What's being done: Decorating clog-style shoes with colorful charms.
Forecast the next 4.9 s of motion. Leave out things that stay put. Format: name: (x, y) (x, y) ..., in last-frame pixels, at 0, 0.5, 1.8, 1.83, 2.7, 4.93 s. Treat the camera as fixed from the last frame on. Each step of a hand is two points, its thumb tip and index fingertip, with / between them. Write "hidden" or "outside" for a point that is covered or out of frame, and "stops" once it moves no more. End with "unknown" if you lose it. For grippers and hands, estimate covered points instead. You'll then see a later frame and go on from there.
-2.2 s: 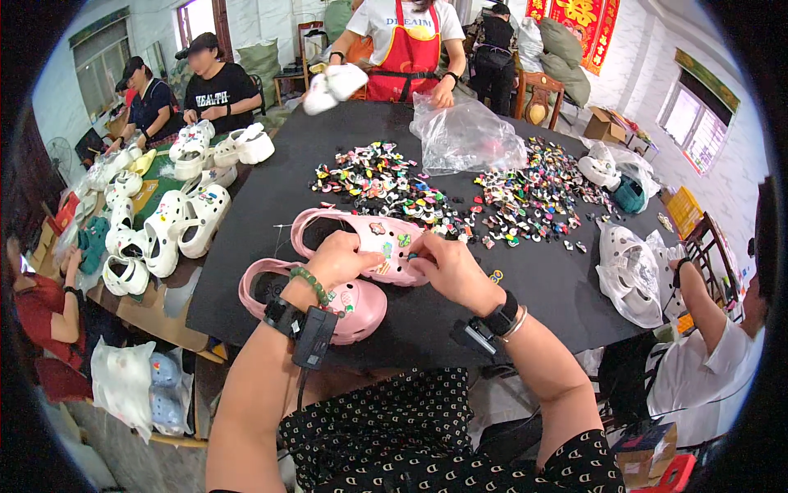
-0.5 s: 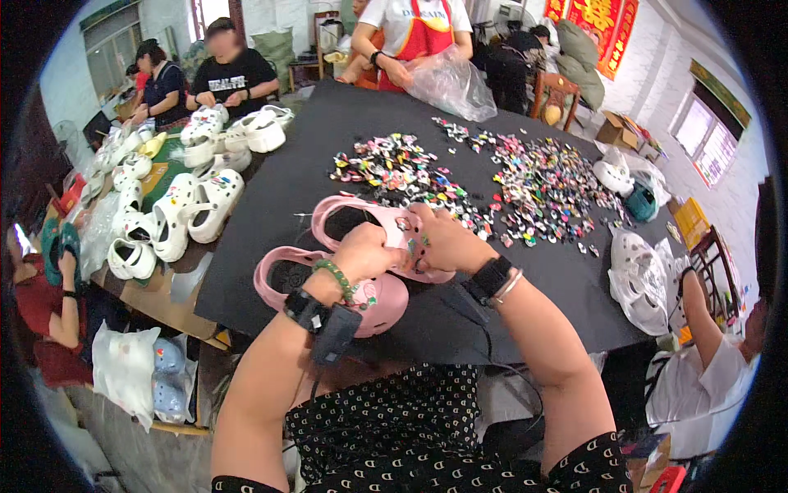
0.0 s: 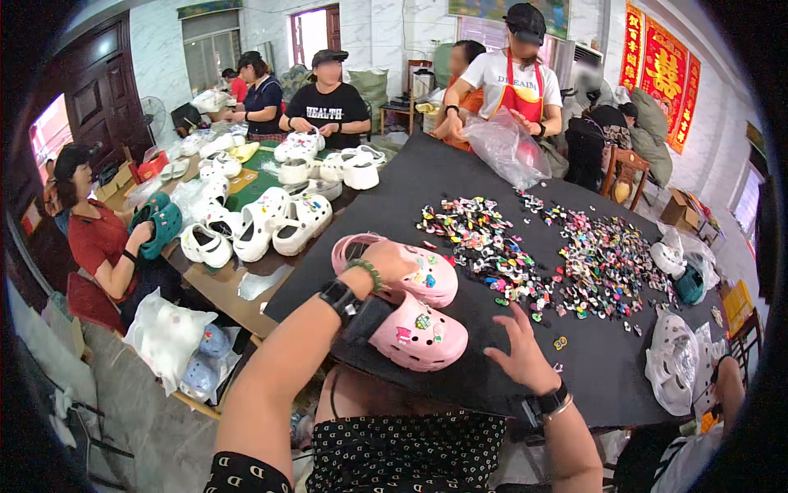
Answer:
pink clog with charms: (404, 270) (396, 270) (378, 276) (377, 276) (265, 173) (261, 175)
pink clog with charms: (406, 330) (406, 330) (400, 344) (401, 343) (225, 199) (234, 190)
left hand: (416, 276)/(401, 267) (357, 297)/(353, 269) (351, 311)/(336, 305) (350, 310)/(336, 306) (269, 178)/(238, 166) (179, 355)/(161, 350)
right hand: (487, 355)/(497, 318) (485, 371)/(490, 349) (487, 372)/(492, 351) (488, 372)/(492, 351) (490, 369)/(492, 350) (495, 373)/(498, 354)

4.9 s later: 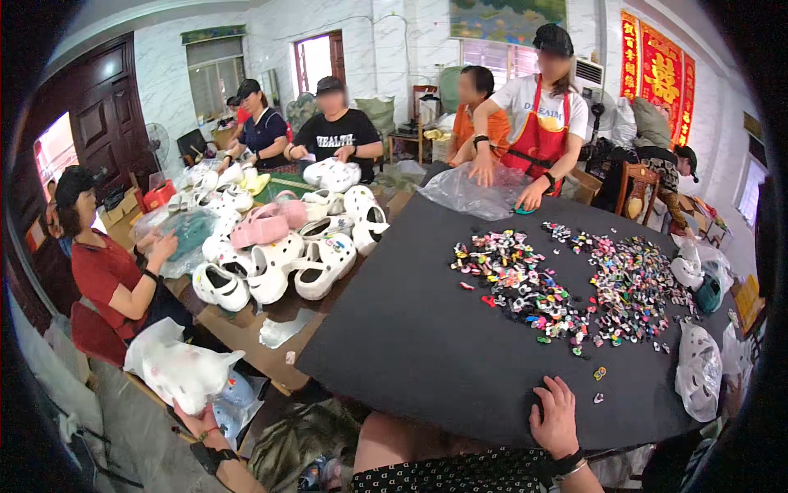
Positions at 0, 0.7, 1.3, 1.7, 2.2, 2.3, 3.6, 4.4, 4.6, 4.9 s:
frosted bag of white clogs: (180, 366) (407, 322) (408, 329) stops
clear bag of blue clogs: (234, 401) (234, 401) (234, 401) (207, 383) (221, 381) (224, 381) (395, 311) (523, 376) (518, 378) (529, 384)
left hand: (195, 399)/(175, 392) (340, 354)/(342, 333) (254, 442)/(262, 439) (207, 438)/(220, 450) (214, 407)/(220, 412) (216, 404)/(222, 405) (255, 373)/(273, 353) (458, 408)/(458, 383) (466, 409)/(460, 386) (461, 411)/(459, 391)

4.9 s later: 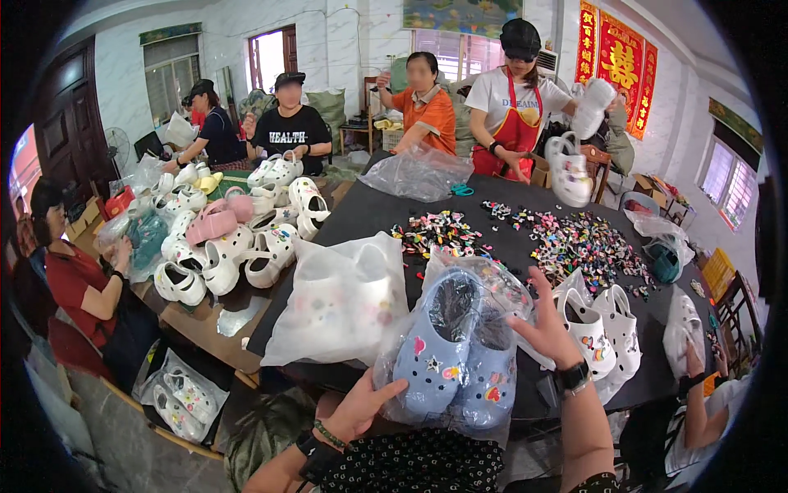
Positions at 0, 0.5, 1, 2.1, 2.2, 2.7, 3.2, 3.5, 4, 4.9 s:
frosted bag of white clogs: (341, 304) (341, 304) (339, 304) (324, 323) (325, 321) (321, 323) (317, 329) (315, 330) (480, 194) (688, 324)
clear bag of blue clogs: (453, 349) (451, 350) (451, 355) (441, 359) (441, 358) (444, 365) (435, 366) (424, 374) (584, 266) (626, 303)
left hand: (403, 382)/(402, 365) (349, 346)/(364, 357) (346, 365)/(353, 363) (297, 382)/(301, 389) (294, 382)/(299, 389) (295, 387)/(301, 392) (289, 392)/(298, 394) (290, 394)/(297, 397) (297, 396)/(306, 396) (340, 398)/(345, 413)
right hand: (508, 321)/(534, 272) (477, 299)/(486, 282) (473, 294)/(477, 286) (427, 274)/(441, 244) (420, 273)/(436, 240) (384, 284)/(400, 281) (380, 285)/(407, 289) (386, 279)/(416, 288) (616, 124)/(606, 119) (667, 317)/(671, 313)

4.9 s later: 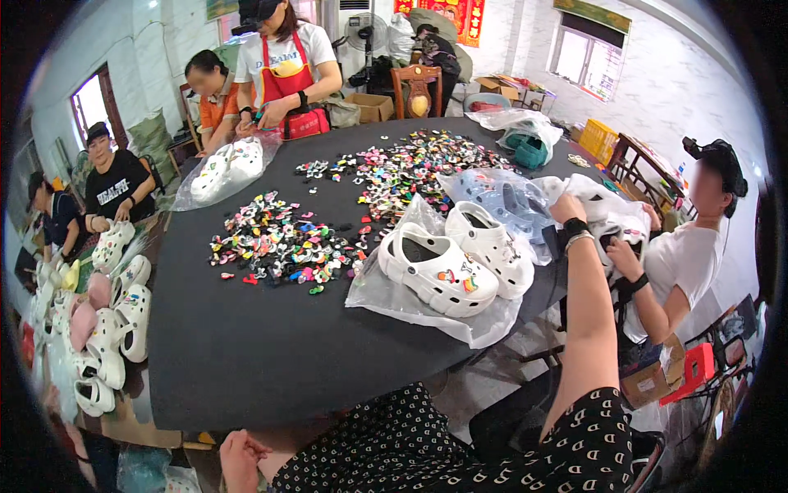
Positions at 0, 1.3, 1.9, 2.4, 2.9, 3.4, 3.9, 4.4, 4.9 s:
frosted bag of white clogs: (591, 203) hidden hidden hidden (546, 204) stops
clear bag of blue clogs: (502, 207) (489, 218) stops
white clog with rainbow charm: (437, 269) (459, 267) (396, 252) (288, 374) (270, 395) (253, 404) (253, 404) (273, 398) (278, 392)
white clog with charms: (490, 246) (464, 234) (393, 208) (259, 318) (264, 323) stops
clear empty plastic bag: (431, 298) (433, 298) (279, 345) (148, 426) (126, 410) (127, 381) (119, 379) (51, 329) (45, 376)
left hand: (243, 432)/(257, 443) (407, 296)/(407, 287) (254, 304)/(248, 306) (118, 438)/(117, 430) (150, 438)/(151, 429) (187, 383)/(158, 390) (146, 399)/(138, 399) (60, 344)/(45, 357) (120, 351)/(121, 348)
right hand: (562, 202)/(565, 197) (490, 277)/(462, 243) (456, 260)/(448, 236) (296, 339)/(290, 342) (285, 364)/(273, 366) (306, 397)/(265, 388) (358, 382)/(340, 369) (358, 384)/(357, 358) (361, 383)/(351, 361)

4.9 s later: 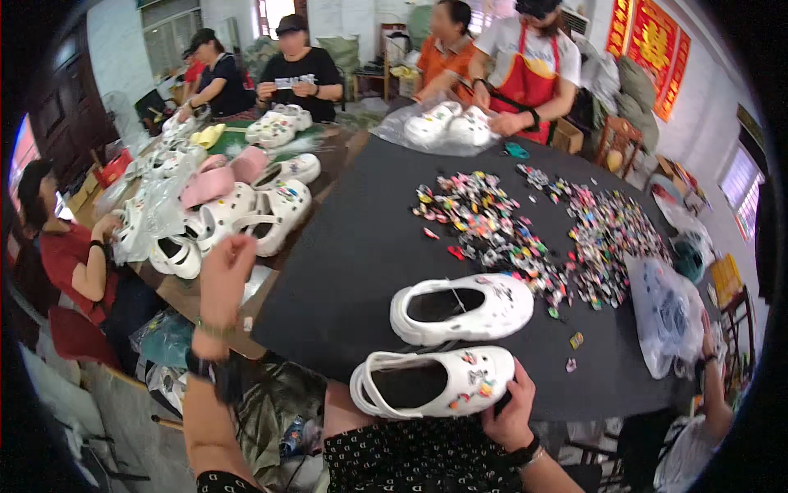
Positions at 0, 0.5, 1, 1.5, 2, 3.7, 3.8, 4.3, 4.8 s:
white clog with rainbow charm: (433, 382) (438, 381) (439, 386) (438, 388) (438, 385) (436, 366) stops
left hand: (250, 252)/(251, 248) (448, 389)/(437, 379) (465, 370)/(468, 364) (471, 375)/(477, 365) (471, 374)/(477, 364) (484, 294)/(459, 302) (485, 293)/(462, 303) (473, 325)/(450, 337) (461, 320)/(439, 331)
right hand: (491, 400)/(508, 380) (487, 404)/(499, 375) (484, 408)/(508, 375) (483, 399)/(495, 377) (492, 384)/(494, 374) (494, 314)/(490, 285) (494, 313)/(489, 285) (496, 331)/(500, 296) (488, 318)/(491, 301)

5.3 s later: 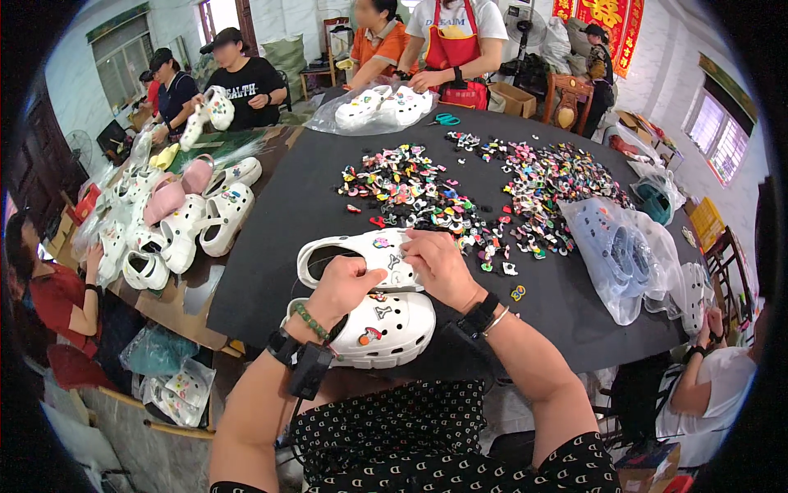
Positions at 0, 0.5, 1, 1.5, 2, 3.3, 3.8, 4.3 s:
white clog with rainbow charm: (367, 329) (367, 329) (367, 329) (367, 329) (367, 329) (168, 187) (191, 238) (191, 238)
white clog with charms: (369, 260) (372, 260) (373, 260) (371, 258) (371, 258) (205, 172) (192, 187) (192, 187)
left hand: (385, 274)/(366, 289) (386, 274)/(366, 287) (383, 258)/(360, 272) (305, 319)/(302, 285) (323, 319)/(332, 254) (190, 178)/(168, 172) (211, 274)/(208, 268) (152, 358)/(160, 381)
right hand: (409, 262)/(408, 254) (421, 231)/(423, 232) (494, 233)/(492, 231) (498, 295)/(500, 275) (463, 326)/(462, 314) (469, 326)/(465, 315) (465, 321)/(462, 311) (469, 314)/(469, 306)

